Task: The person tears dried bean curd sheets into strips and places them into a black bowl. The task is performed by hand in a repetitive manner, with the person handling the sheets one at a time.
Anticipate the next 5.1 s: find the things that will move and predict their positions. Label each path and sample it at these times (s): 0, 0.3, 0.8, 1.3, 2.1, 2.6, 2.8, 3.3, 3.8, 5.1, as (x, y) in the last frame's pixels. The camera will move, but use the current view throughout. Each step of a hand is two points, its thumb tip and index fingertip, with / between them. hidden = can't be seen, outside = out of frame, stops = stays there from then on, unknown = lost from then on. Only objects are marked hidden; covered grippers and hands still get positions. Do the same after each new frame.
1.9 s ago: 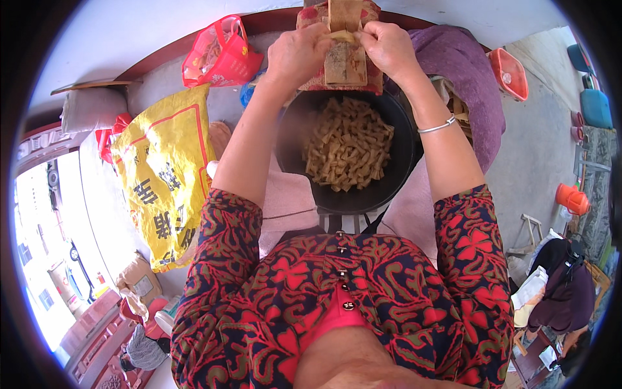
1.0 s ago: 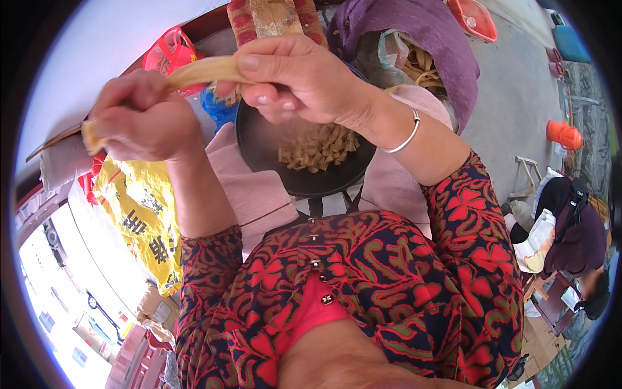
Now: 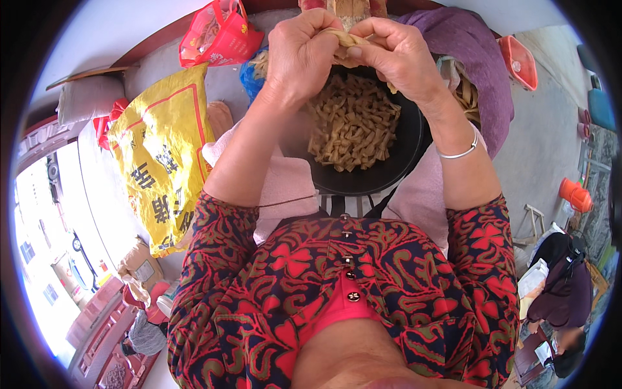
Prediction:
long yellow bean curd strip: (348, 43) (352, 43) (365, 35) (369, 68) (361, 40) (317, 49) (345, 37) (357, 51) (355, 56) (367, 67)
left hand: (331, 36)/(337, 33) (328, 36)/(330, 29) (306, 31)/(298, 61) (363, 80)/(351, 70) (356, 56)/(338, 61) outside/(244, 3) (325, 21)/outside (342, 45)/(354, 37) (340, 43)/(344, 49) (363, 77)/(354, 61)
right hand: (349, 45)/(342, 42) (368, 38)/(351, 39) (398, 36)/(387, 40) (377, 60)/(382, 67) (364, 32)/(360, 44) (343, 51)/(331, 72) (356, 44)/(330, 44) (367, 36)/(367, 64) (363, 62)/(355, 57) (374, 63)/(378, 64)

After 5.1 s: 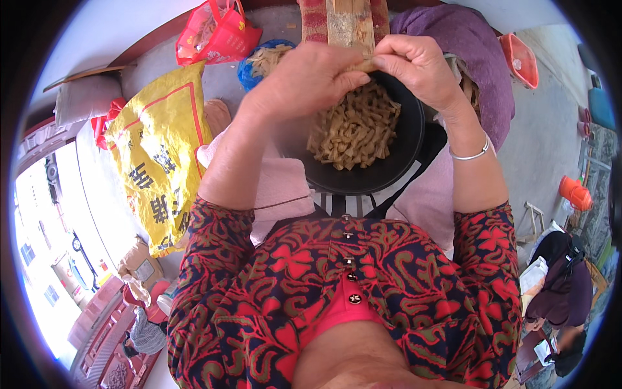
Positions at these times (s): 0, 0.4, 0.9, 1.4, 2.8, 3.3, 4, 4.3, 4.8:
long yellow bean curd strip: (366, 65) (360, 9) (342, 28) (312, 48) (365, 52) (368, 48) (370, 61) (372, 36) (412, 82)
left hand: (363, 75)/(353, 58) (339, 16)/(333, 9) (359, 32)/(344, 35) outside/(239, 1) (340, 19)/(335, 39) (352, 45)/(335, 67) (365, 71)/(357, 57) (342, 42)/(332, 36) (341, 50)/(330, 47)
right hand: (374, 60)/(378, 62) (377, 4)/(381, 11) (353, 15)/(343, 35) (329, 52)/(326, 69) (380, 50)/(362, 49) (386, 39)/(370, 37) (376, 55)/(374, 62) (385, 32)/(387, 41) (367, 20)/(361, 30)

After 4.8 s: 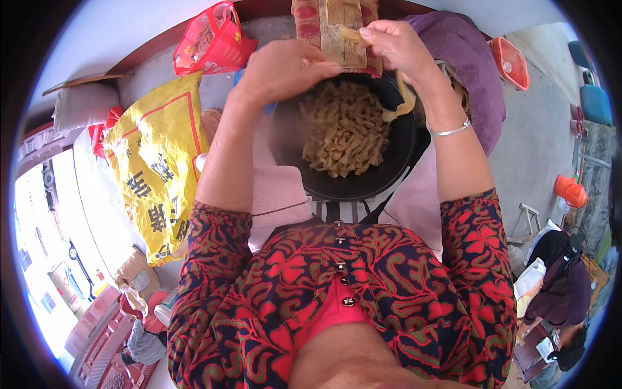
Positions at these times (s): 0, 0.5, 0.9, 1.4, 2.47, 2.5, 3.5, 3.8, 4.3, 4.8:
long yellow bean curd strip: (404, 89) (324, 62) (344, 43) (354, 67) (363, 49) (364, 55) (351, 16) (368, 22) (322, 52) (334, 34)
left hand: (335, 59)/(325, 57) (225, 5)/(260, 13) (351, 47)/(363, 32) (328, 59)/(342, 56) (310, 41)/(302, 63) (298, 42)/(286, 68) (335, 20)/(323, 14) (329, 30)/(317, 26) outside (341, 42)/(349, 28)
right hand: (360, 29)/(354, 40) (329, 61)/(319, 79) (339, 57)/(338, 49) (350, 57)/(355, 77) (387, 44)/(372, 56) (394, 47)/(378, 59) (366, 13)/(369, 19) (366, 17)/(379, 22) (332, 54)/(329, 70) (331, 53)/(332, 40)

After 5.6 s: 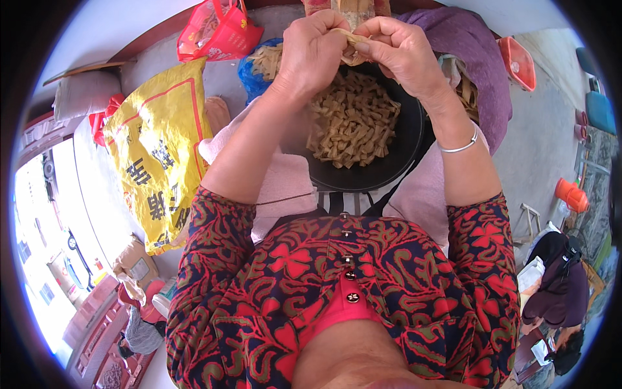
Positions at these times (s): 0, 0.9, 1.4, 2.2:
long yellow bean curd strip: (351, 43) (374, 46) (374, 72) (364, 35)
left hand: (339, 37)/(343, 32) (333, 35)/(313, 60) (361, 73)/(359, 54) (346, 38)/(338, 34)
right hand: (355, 43)/(355, 40) (409, 46)/(398, 47) (392, 64)/(391, 69) (381, 32)/(379, 40)

